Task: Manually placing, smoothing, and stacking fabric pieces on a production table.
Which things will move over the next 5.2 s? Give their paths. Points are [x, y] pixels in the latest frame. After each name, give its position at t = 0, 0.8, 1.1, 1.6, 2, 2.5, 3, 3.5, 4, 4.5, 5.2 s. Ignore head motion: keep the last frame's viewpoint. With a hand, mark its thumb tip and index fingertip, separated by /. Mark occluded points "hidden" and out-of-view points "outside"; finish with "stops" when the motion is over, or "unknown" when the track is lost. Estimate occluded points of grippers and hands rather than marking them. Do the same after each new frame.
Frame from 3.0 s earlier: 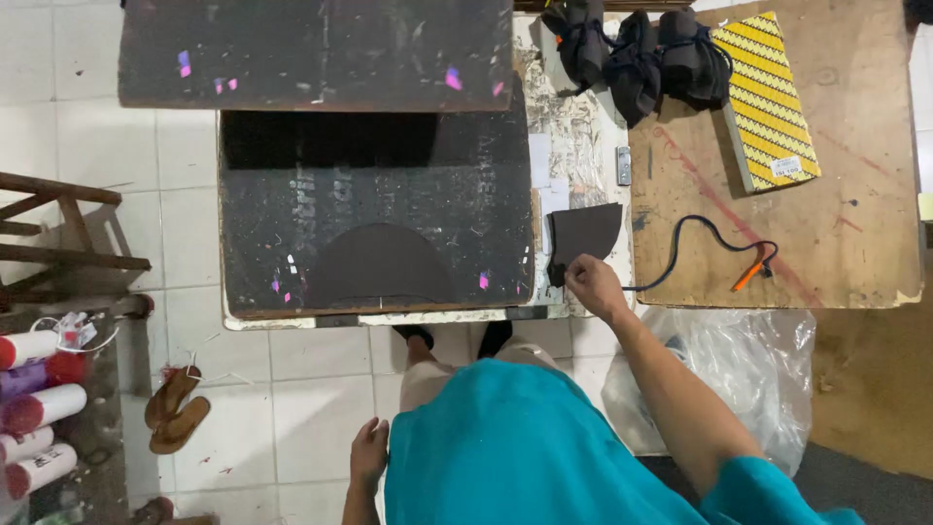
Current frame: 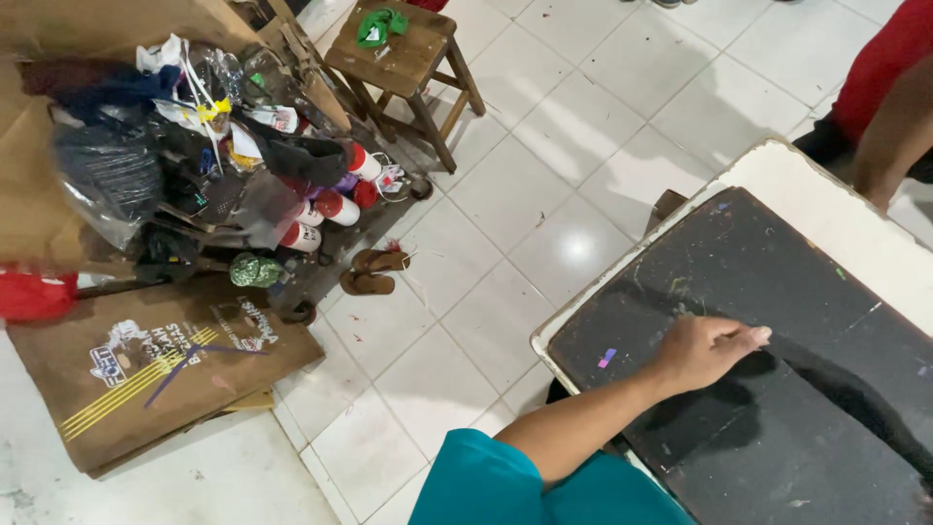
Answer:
dark semicircular fabric piece: [845, 394] [722, 414] [710, 426] [699, 432] stops
left hand: [761, 334]/[760, 338] [650, 394]/[653, 391] [638, 410]/[639, 405] [631, 415]/[631, 411] [647, 424]/[643, 415] [681, 480]/[716, 435] [622, 463]/[653, 421] [612, 466]/[628, 428] outside/[670, 510] outside outside
right hand: [897, 469]/[895, 476] [761, 514]/[766, 507] outside/[749, 522] outside outside [692, 452]/[733, 418] outside outside outside outside outside

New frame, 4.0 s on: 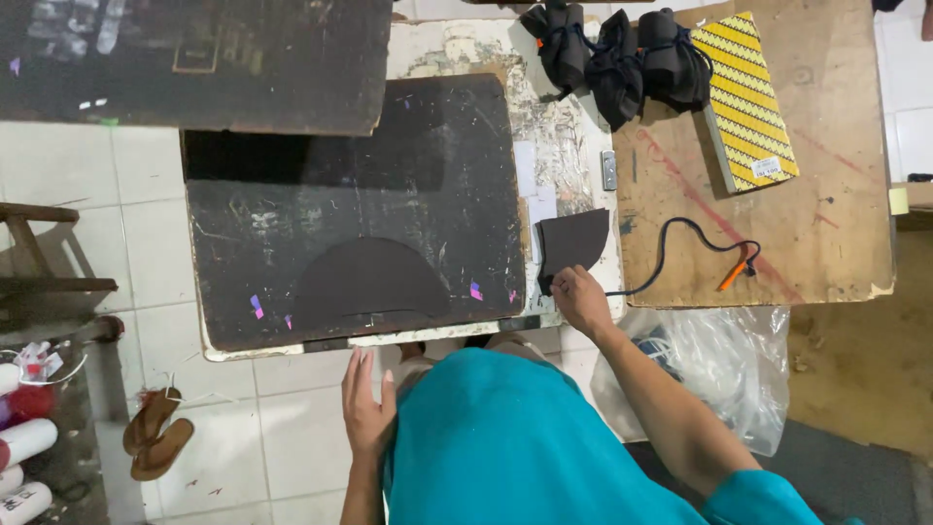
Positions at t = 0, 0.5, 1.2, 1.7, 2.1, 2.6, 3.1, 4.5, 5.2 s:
dark semicircular fabric piece: [574, 242] [606, 243] [367, 304] [351, 184] [336, 72] [356, 119] [357, 127] stops
left hand: [386, 376]/[369, 351] [397, 327]/[389, 305] [343, 337]/[339, 333] [256, 195]/[254, 192] [252, 91]/[259, 90] [285, 147]/[289, 139] [285, 153]/[287, 145] [332, 174]/[325, 129] [320, 220]/[296, 178]
right hand: [555, 287]/[557, 287] [625, 219]/[620, 206] [385, 264]/[381, 256] [439, 169]/[445, 166] [404, 75]/[408, 82] [425, 152]/[426, 148] [428, 161]/[429, 156] [341, 148]/[328, 108] [404, 238]/[427, 201]

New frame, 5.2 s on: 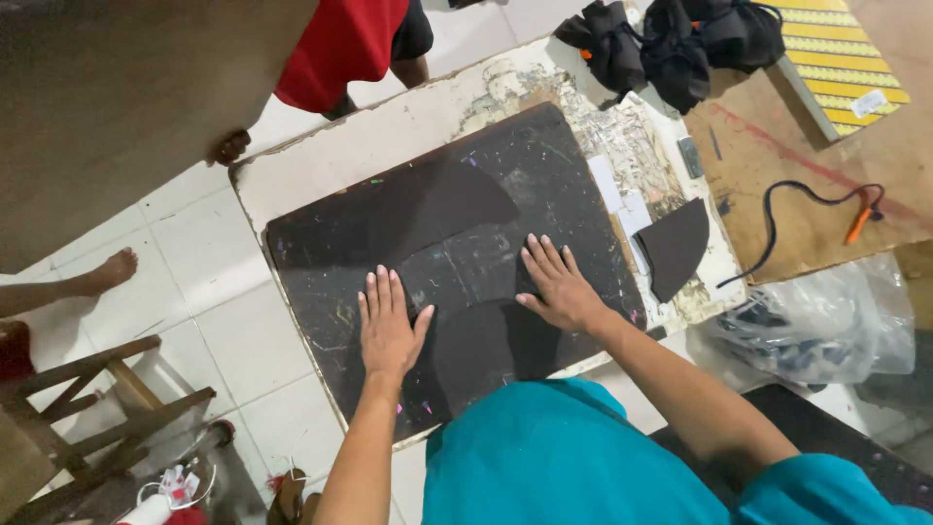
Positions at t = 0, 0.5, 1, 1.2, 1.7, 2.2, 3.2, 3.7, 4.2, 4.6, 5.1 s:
dark semicircular fabric piece: [674, 245] [674, 245] [674, 245] [674, 245] [682, 244] [650, 424] [472, 285] [481, 326] [486, 341] [485, 341] [481, 347]
left hand: [431, 310]/[394, 276] [371, 494]/[358, 502] [538, 472]/[523, 455] [535, 484]/[520, 476] [534, 473]/[516, 460] [685, 433]/[670, 403] [402, 372]/[400, 350] [432, 390]/[432, 381] [437, 407]/[437, 402] [465, 408]/[459, 394] [495, 424]/[470, 380]
right hand: [515, 301]/[522, 255] [705, 281]/[703, 275] [664, 296]/[676, 292] [673, 290]/[675, 291] [728, 242]/[722, 229] [680, 432]/[658, 430] [568, 292]/[563, 287] [558, 341]/[555, 333] [563, 360]/[560, 353] [546, 371]/[541, 355] [474, 389]/[453, 343]

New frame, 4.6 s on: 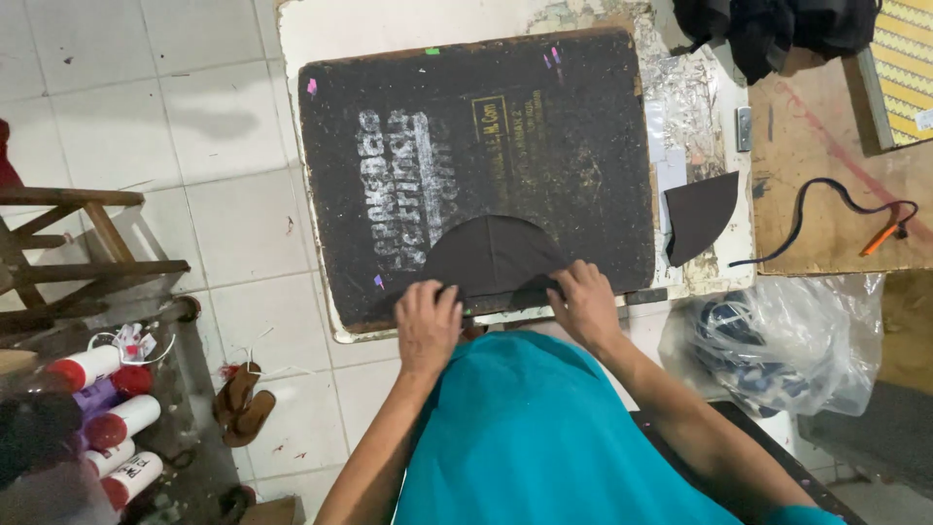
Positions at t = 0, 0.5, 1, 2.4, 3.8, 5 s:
dark semicircular fabric piece: [700, 214] [700, 214] [700, 214] [700, 208] [641, 277] [479, 21]
left hand: [460, 306]/[457, 291] [484, 330]/[472, 281] [422, 321]/[404, 300] [503, 301]/[447, 289] [587, 326]/[568, 249] [381, 45]/[386, 43]
right hand: [547, 294]/[547, 277] [475, 287]/[467, 237] [564, 322]/[571, 274] [693, 242]/[696, 239] [658, 273]/[644, 260] [573, 32]/[561, 37]

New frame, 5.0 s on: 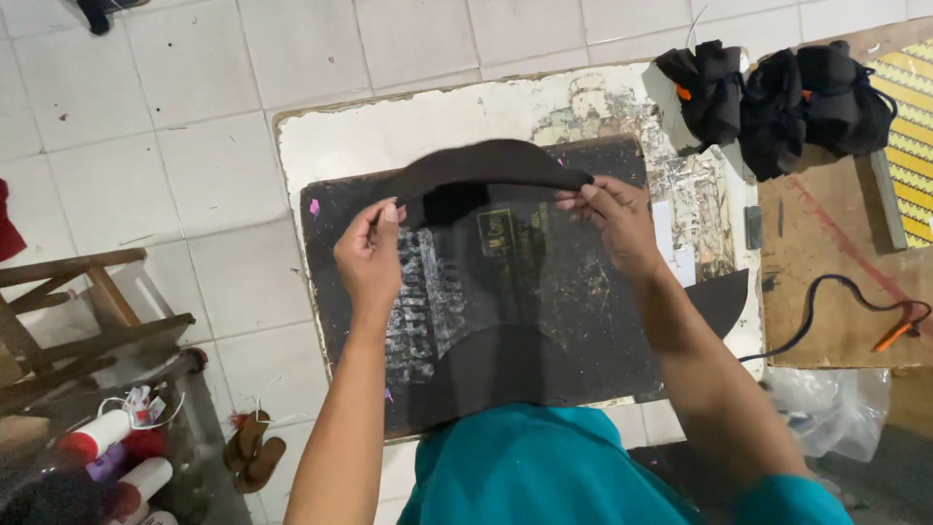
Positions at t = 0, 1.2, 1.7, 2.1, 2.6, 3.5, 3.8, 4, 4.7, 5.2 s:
dark semicircular fabric piece: [488, 166] [644, 201] [635, 214] [623, 225] [616, 227] [544, 254] [535, 263] [536, 254] [476, 164] [478, 197]
left hand: [389, 212]/[395, 204] [466, 214]/[403, 163] [464, 217]/[397, 165] [469, 205]/[398, 166] [437, 202]/[405, 173] [432, 287]/[450, 278] [453, 271]/[479, 269] [445, 282]/[451, 274] [397, 195]/[416, 211] [414, 237]/[409, 230]
right hand: [585, 185]/[573, 186] [674, 210]/[672, 201] [663, 220]/[664, 213] [649, 228]/[650, 221] [641, 232]/[641, 225] [590, 257]/[586, 247] [607, 260]/[602, 251] [610, 255]/[605, 247] [568, 186]/[568, 175] [560, 221]/[557, 213]

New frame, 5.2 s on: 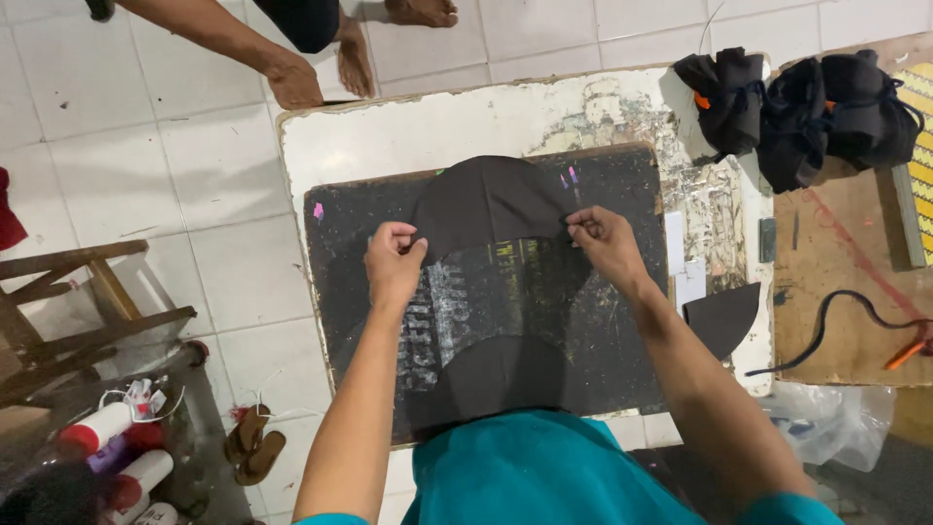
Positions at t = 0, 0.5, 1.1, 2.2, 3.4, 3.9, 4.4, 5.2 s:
dark semicircular fabric piece: [487, 201] [486, 217] [484, 220] [477, 221] [477, 221] hidden hidden hidden
left hand: [422, 243]/[417, 236] [414, 258]/[418, 249] [413, 261]/[416, 254] [470, 303]/[439, 260] [325, 424]/[291, 440] [498, 519]/[499, 510] [519, 467]/[501, 453] [535, 495]/[516, 478]
right hand: [572, 230]/[569, 221] [571, 251]/[569, 244] [566, 258]/[567, 248] [493, 268]/[515, 215] [769, 399]/[766, 378] [691, 386]/[710, 371] [701, 374]/[710, 369] [735, 366]/[731, 366]

